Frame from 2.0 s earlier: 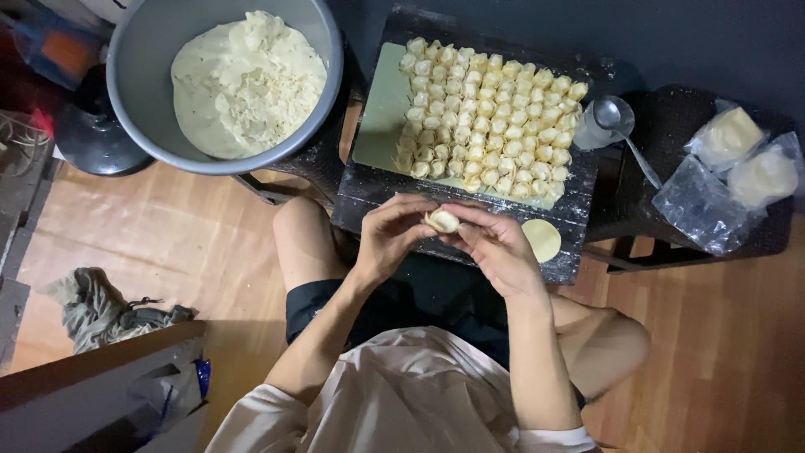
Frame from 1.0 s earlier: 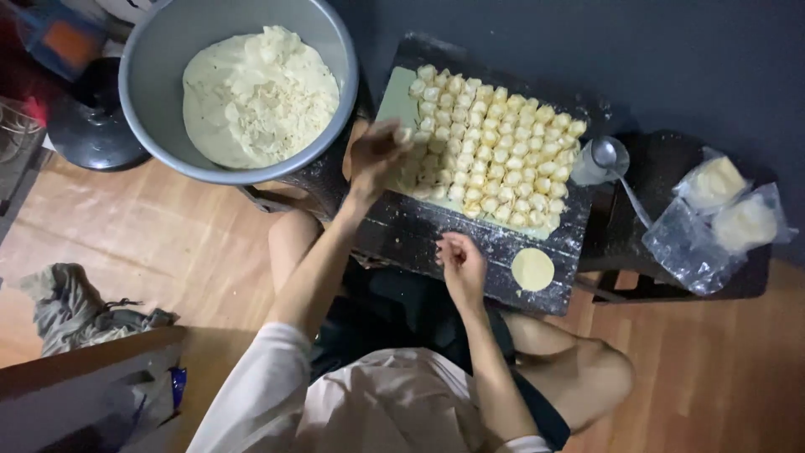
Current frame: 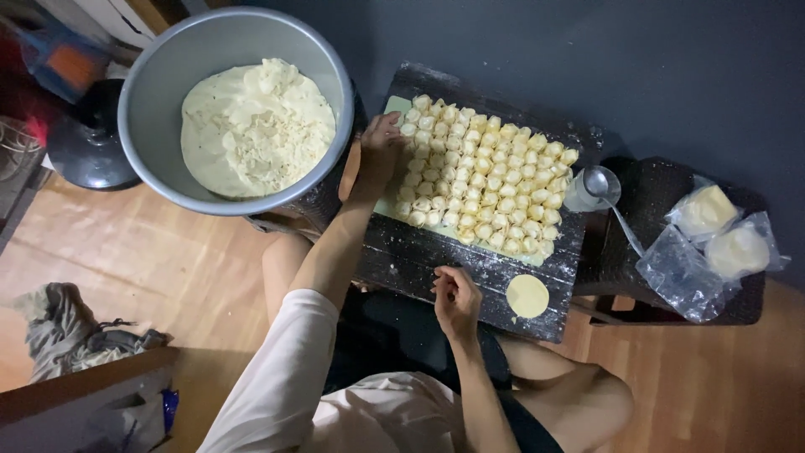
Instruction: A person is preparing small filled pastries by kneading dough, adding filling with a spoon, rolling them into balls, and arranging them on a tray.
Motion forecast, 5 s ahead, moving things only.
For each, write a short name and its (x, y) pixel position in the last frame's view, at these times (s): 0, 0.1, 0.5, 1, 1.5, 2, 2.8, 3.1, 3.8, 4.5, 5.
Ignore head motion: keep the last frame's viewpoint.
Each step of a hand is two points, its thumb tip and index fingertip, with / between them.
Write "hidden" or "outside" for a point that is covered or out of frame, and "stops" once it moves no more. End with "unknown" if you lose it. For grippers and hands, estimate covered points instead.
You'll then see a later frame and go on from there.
left hand: (410, 130)/(399, 112) (401, 126)/(398, 114) (412, 133)/(399, 117) (414, 135)/(403, 119) (404, 170)/(411, 167) (322, 185)/(309, 126) (314, 169)/(310, 156) (301, 163)/(306, 149) (306, 139)/(302, 137) (325, 125)/(314, 127) (291, 117)/(282, 98)
right hand: (443, 275)/(434, 270) (443, 276)/(434, 270) (444, 274)/(434, 268) (443, 275)/(433, 268) (438, 277)/(433, 271) (337, 143)/(322, 123) (327, 132)/(321, 119) (323, 133)/(313, 127) (328, 137)/(318, 121) (330, 128)/(324, 122) (322, 124)/(312, 102)

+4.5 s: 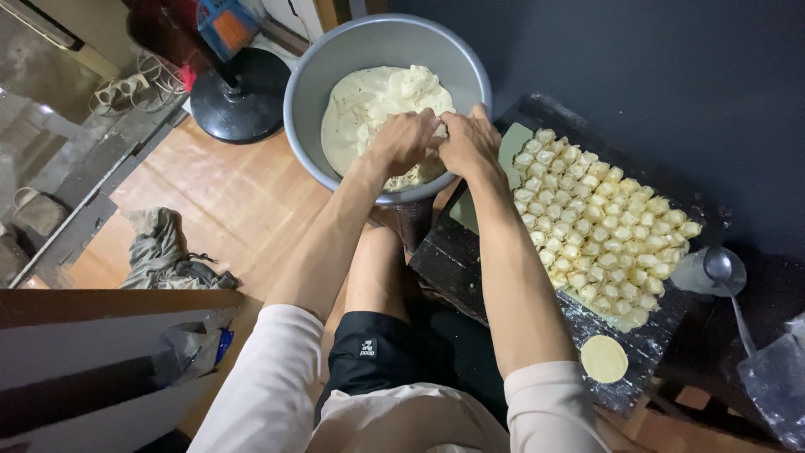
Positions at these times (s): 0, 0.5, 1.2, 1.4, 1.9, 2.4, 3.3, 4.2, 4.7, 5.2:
left hand: (443, 131)/(431, 130) (415, 116)/(413, 97) (431, 123)/(433, 124) (430, 121)/(428, 124) (429, 111)/(417, 120) (429, 117)/(426, 118) (431, 117)/(421, 130) (425, 116)/(420, 120) (425, 109)/(427, 100) (498, 180)/(531, 152)
right hand: (446, 135)/(441, 128) (440, 129)/(438, 107) (436, 137)/(440, 121) (434, 131)/(440, 131) (446, 135)/(438, 115) (436, 137)/(433, 128) (441, 133)/(442, 132) (447, 130)/(441, 129) (474, 136)/(460, 118) (545, 189)/(552, 152)

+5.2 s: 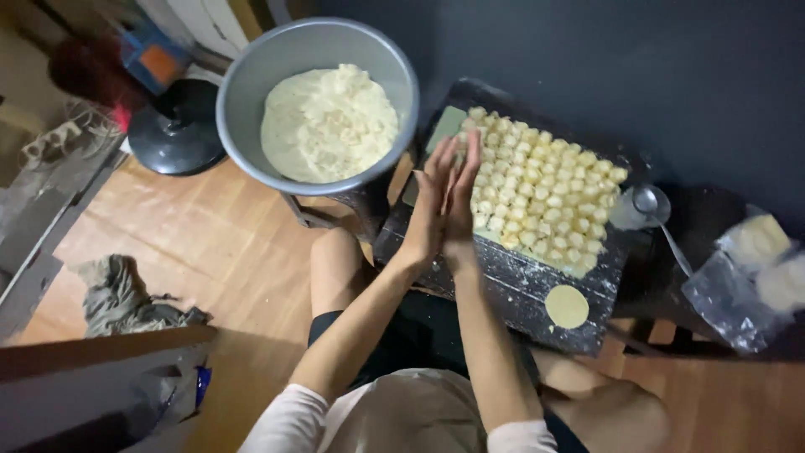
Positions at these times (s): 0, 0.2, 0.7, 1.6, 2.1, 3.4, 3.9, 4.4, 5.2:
round dumpling wrapper: (566, 306) (566, 306) (566, 306) (566, 306) (566, 306) (574, 307) (591, 318) (555, 283) (495, 255)
left hand: (423, 163)/(455, 133) (441, 190)/(474, 147) (454, 230)/(508, 189) (547, 297)/(568, 257) (545, 299)/(540, 296) (547, 332)/(560, 313) (550, 332)/(567, 313) (555, 283)/(558, 287) (492, 264)/(497, 246)
right hand: (472, 164)/(476, 130) (494, 202)/(504, 158) (536, 230)/(558, 167) (494, 270)/(560, 217) (552, 303)/(563, 307) (559, 313)/(570, 320) (598, 328)/(594, 323) (566, 289)/(571, 282) (689, 243)/(676, 233)

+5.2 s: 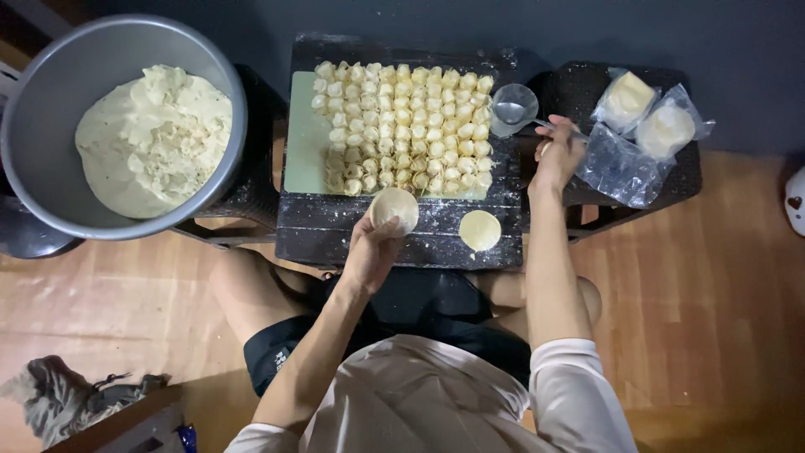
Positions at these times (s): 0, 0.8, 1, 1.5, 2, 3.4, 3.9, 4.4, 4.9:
round dumpling wrapper: (394, 211) (392, 208) (393, 205) (389, 207) (379, 198) (406, 207) (398, 226) (372, 214) (370, 216)
small ball of pale filling: hidden hidden (511, 198) (480, 217) (487, 244) (468, 253) (536, 170) (507, 175) (398, 212)
metal spoon: (541, 122) (547, 123) (487, 167) (455, 189) (460, 216) (437, 226) (538, 128) (524, 125) (524, 125)
left hand: (396, 221)/(395, 201) (391, 205)/(389, 184) (397, 202)/(395, 183) (386, 197)/(395, 188) (359, 185)/(378, 175) (327, 198)/(400, 186) (398, 224)/(402, 207) (332, 192)/(373, 186) (335, 194)/(375, 181)
right hand: (567, 126)/(553, 120) (568, 135)/(552, 126) (526, 161)/(506, 161) (489, 180)/(470, 182) (499, 212)/(483, 209) (468, 224)/(456, 222) (566, 145)/(557, 133) (504, 179)/(513, 158) (393, 224)/(398, 200)

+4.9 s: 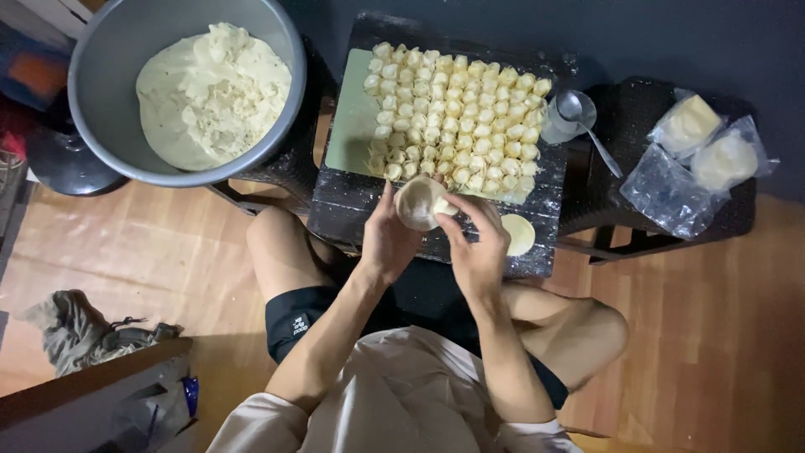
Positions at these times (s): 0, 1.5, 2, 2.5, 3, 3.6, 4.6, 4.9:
round dumpling wrapper: (421, 204) (433, 210) (444, 222) (443, 217) (445, 238) (443, 226) (441, 223) (445, 232)
left hand: (384, 177)/(425, 171) (441, 224)/(445, 200) (442, 226)/(440, 209) (432, 223)/(439, 210) (434, 232)/(441, 213) (436, 234)/(438, 213) (436, 235)/(435, 211) (440, 248)/(444, 216)
right hand: (436, 216)/(447, 193) (442, 230)/(447, 214) (446, 221)/(453, 203) (443, 223)/(455, 208) (448, 230)/(458, 206) (447, 234)/(451, 219) (444, 241)/(454, 219) (446, 247)/(452, 228)

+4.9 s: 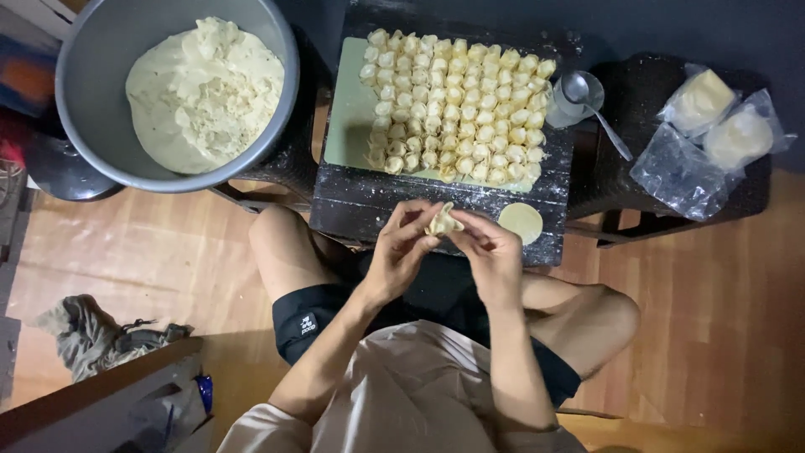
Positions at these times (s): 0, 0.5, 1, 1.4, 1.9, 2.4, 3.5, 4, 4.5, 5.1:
round dumpling wrapper: (443, 221) (441, 220) (420, 236) (423, 234) (423, 234) (422, 236) (420, 238) (415, 251) (423, 221) (409, 227)
left hand: (438, 238)/(441, 205) (453, 235)/(444, 206) (472, 232)/(458, 215) (467, 225)/(442, 238) (467, 221)/(443, 238) (467, 221)/(445, 238) (464, 229)/(442, 239) (457, 256)/(434, 250) (422, 235)/(417, 214) (415, 246)/(415, 214)
right hand: (445, 236)/(450, 216) (455, 230)/(458, 208) (466, 230)/(454, 219) (416, 243)/(447, 214) (420, 236)/(441, 216) (423, 238)/(443, 219) (421, 243)/(440, 222) (410, 256)/(420, 223) (437, 223)/(431, 208) (429, 221)/(425, 192)

